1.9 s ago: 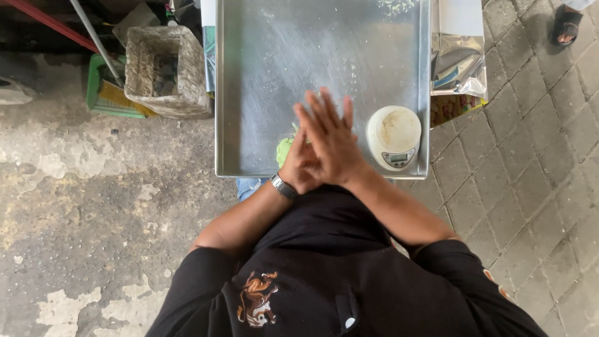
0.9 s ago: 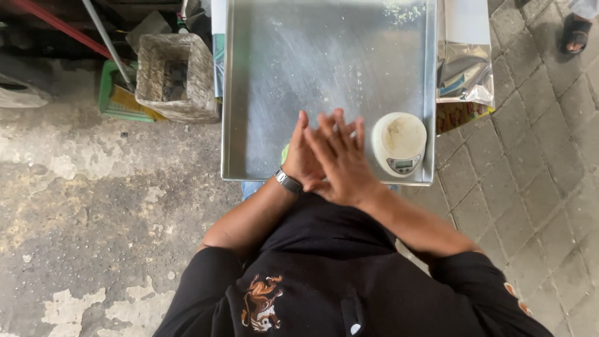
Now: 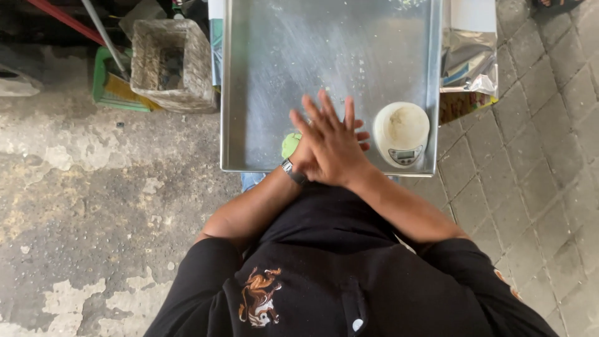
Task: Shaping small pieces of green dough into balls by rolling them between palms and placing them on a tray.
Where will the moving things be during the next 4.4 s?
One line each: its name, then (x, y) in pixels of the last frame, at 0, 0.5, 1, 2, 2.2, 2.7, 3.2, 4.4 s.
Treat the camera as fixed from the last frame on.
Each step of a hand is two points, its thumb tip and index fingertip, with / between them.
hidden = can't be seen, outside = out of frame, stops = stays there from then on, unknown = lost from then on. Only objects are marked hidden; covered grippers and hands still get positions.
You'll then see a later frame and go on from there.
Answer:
small green dough ball: hidden (349, 118) (349, 129) (358, 86) (357, 95) (356, 110) stops
left hand: (298, 176)/(308, 115) (323, 86)/(361, 99) (329, 103)/(358, 112) (325, 159)/(320, 131) (325, 159)/(319, 130) (322, 165)/(319, 129) (320, 168)/(320, 129) (325, 154)/(325, 143)
right hand: (300, 170)/(306, 106) (360, 123)/(363, 106) (348, 135)/(349, 122) (356, 91)/(357, 84) (355, 101)/(356, 92) (347, 126)/(354, 107) (338, 149)/(340, 131) (342, 152)/(338, 144)

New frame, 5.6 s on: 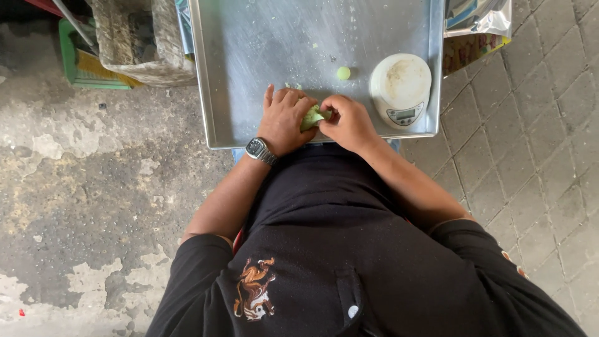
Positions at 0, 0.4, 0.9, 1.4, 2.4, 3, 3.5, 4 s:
small green dough piece: (325, 114) (399, 81) (353, 102) (369, 91) (343, 105) (342, 114) stops
left hand: (316, 131)/(313, 104) (314, 133)/(313, 105) (316, 132)/(313, 101) (314, 132)/(313, 102) (340, 111)/(341, 94) (338, 120)/(335, 109) (342, 120)/(339, 105) (344, 122)/(341, 103)
right hand: (321, 120)/(323, 107) (393, 91)/(394, 78) (360, 107)/(353, 97) (358, 99)/(359, 88) (349, 112)/(351, 103) (346, 116)/(345, 102) (348, 116)/(353, 107) (349, 115)/(351, 106)

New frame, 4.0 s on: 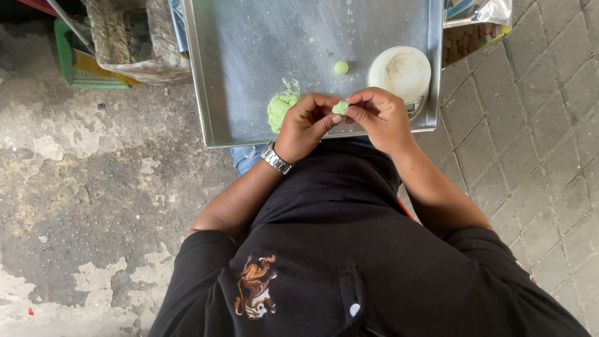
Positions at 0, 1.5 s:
small green dough piece: (341, 108) (329, 100)
left hand: (341, 116)/(338, 97) (323, 104)/(328, 91)
right hand: (345, 108)/(348, 100) (333, 106)/(338, 98)

